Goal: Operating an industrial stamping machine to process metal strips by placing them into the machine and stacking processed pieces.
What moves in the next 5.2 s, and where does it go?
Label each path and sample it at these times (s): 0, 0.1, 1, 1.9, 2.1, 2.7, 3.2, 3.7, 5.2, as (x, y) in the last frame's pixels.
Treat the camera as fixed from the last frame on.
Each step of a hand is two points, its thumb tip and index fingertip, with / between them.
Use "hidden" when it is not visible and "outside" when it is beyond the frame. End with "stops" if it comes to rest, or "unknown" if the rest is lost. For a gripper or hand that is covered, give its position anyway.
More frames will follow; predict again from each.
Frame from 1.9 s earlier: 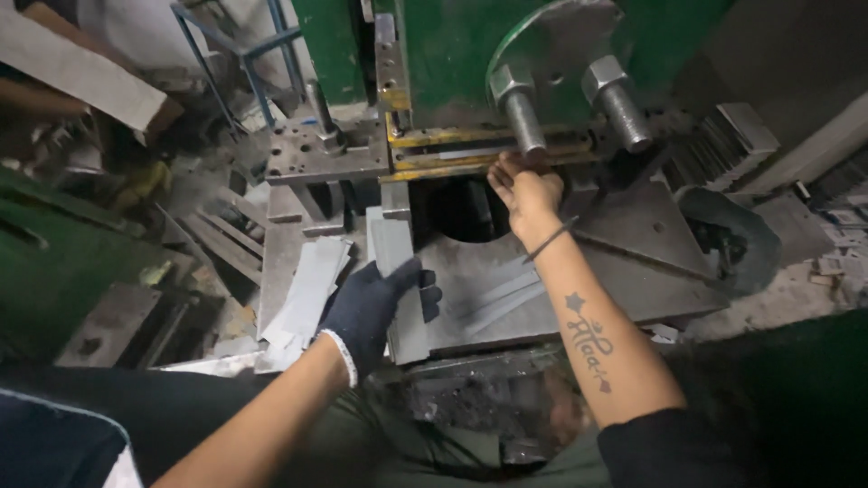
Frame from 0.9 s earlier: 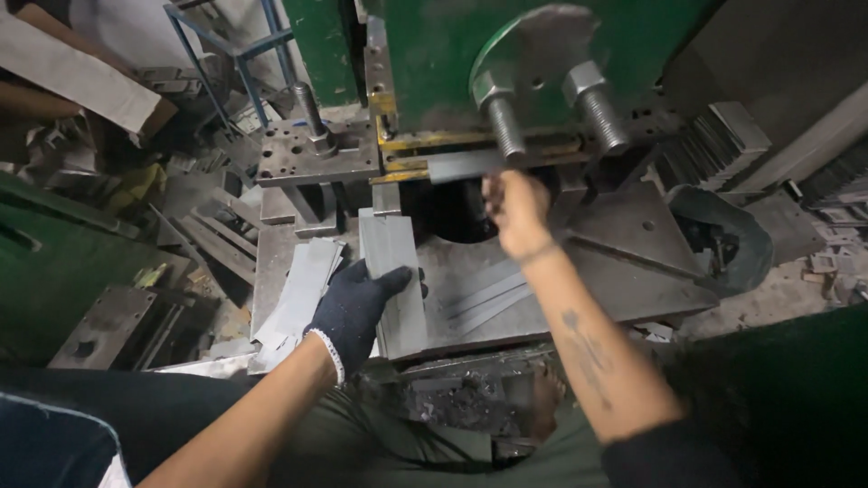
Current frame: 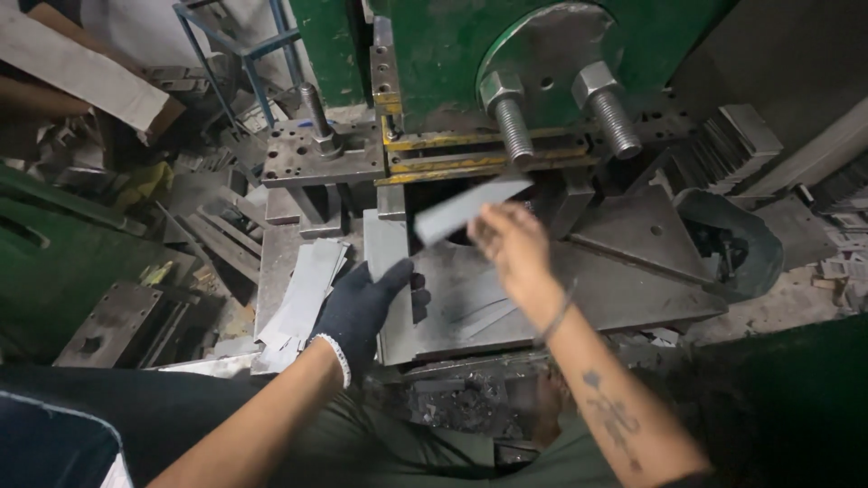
bunch of grey metal strips: (393, 282) (396, 281) (405, 291) (404, 288) (407, 286) (399, 288) (401, 288) (399, 300) (402, 268)
grey metal strip: (471, 207) (482, 169) (473, 154) (480, 163) (494, 250) (493, 268) (492, 287) (492, 287) hidden
grey metal strip: hidden hidden hidden hidden hidden (437, 279) (478, 157) (493, 282) (493, 282)
left hand: (414, 268)/(410, 276) (408, 268)/(414, 273) (451, 268)/(434, 276) (434, 280)/(417, 267) (433, 282)/(413, 271) (440, 279)/(415, 278) (422, 265)/(418, 267) (415, 272)/(417, 277) (439, 278)/(423, 279)
right hand: (481, 211)/(487, 210) (498, 179)/(508, 178) (509, 174)/(506, 161) (503, 172)/(506, 171) (501, 254)/(505, 260) (449, 270)/(453, 270) (501, 169)/(500, 165) (506, 168)/(514, 162) (488, 285)/(491, 292)

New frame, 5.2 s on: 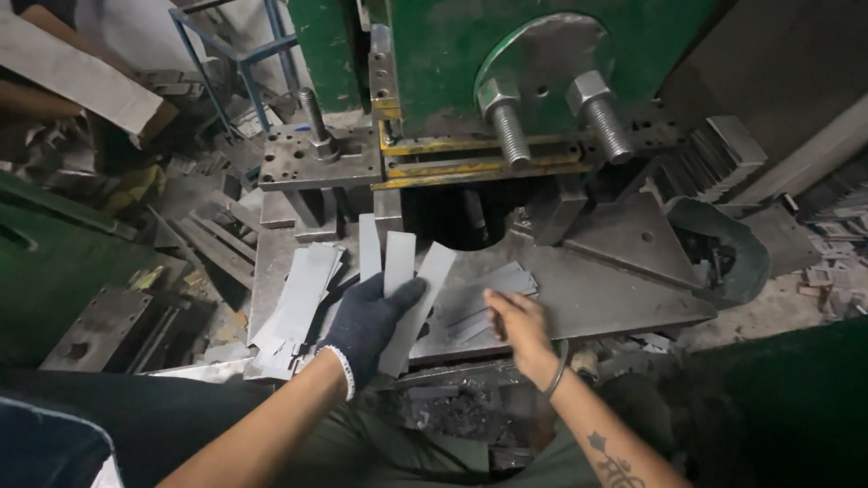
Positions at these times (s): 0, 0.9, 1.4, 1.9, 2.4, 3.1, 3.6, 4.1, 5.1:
bunch of grey metal strips: (397, 278) (399, 290) (393, 298) (405, 291) (402, 294) hidden hidden hidden hidden
grey metal strip: (418, 306) (469, 167) (473, 163) (477, 177) (481, 194) (484, 243) (488, 293) (488, 293) hidden
grey metal strip: hidden hidden hidden hidden hidden (422, 296) (466, 167) (475, 167) (491, 245)
grey metal strip: hidden hidden hidden hidden hidden (400, 280) (396, 290) (395, 294) (406, 304)
left hand: (434, 288)/(418, 289) (420, 271)/(415, 278) (399, 271)/(407, 282) (416, 273)/(418, 280) (407, 278)/(419, 285) (429, 283)/(416, 292) (403, 266)/(417, 280) (402, 268)/(416, 286) (440, 301)/(422, 291)
right hand: (482, 294)/(485, 301) (489, 188)/(495, 177) (499, 185)/(512, 177) (502, 182)/(514, 176) (518, 198)/(513, 196) (430, 290)/(435, 292) (491, 187)/(489, 171) (505, 179)/(512, 172) (509, 175)/(511, 171)

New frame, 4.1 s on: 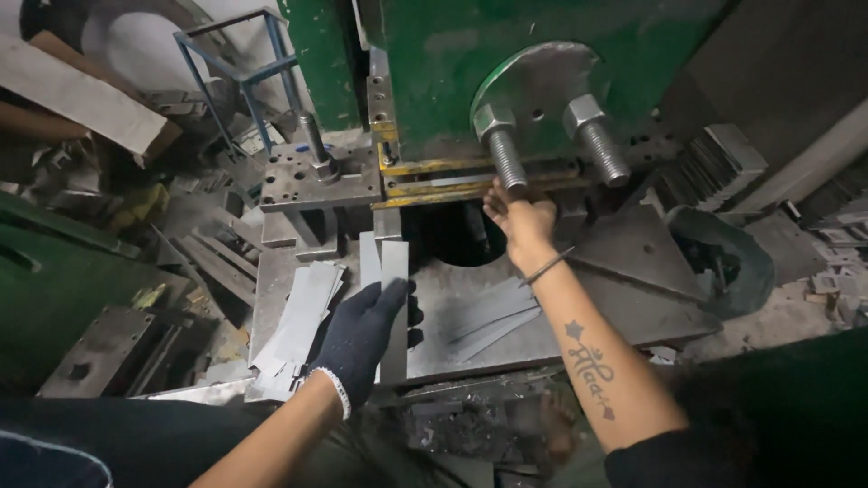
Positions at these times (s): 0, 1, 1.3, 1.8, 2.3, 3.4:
grey metal strip: (472, 179) (489, 257) (495, 284) (491, 308) stops
grey metal strip: (395, 309) (406, 318) (412, 313) (428, 320) (471, 183) (465, 176)
left hand: (400, 283)/(415, 300) (440, 315)/(421, 305) (436, 306)/(416, 314) (430, 308)/(426, 302) (423, 289)/(409, 289) (425, 296)/(415, 295)
right hand: (502, 191)/(510, 183) (507, 186)/(509, 182) (503, 289)/(505, 294) (435, 317)/(438, 318) (490, 192)/(492, 189) (493, 177)/(507, 185)

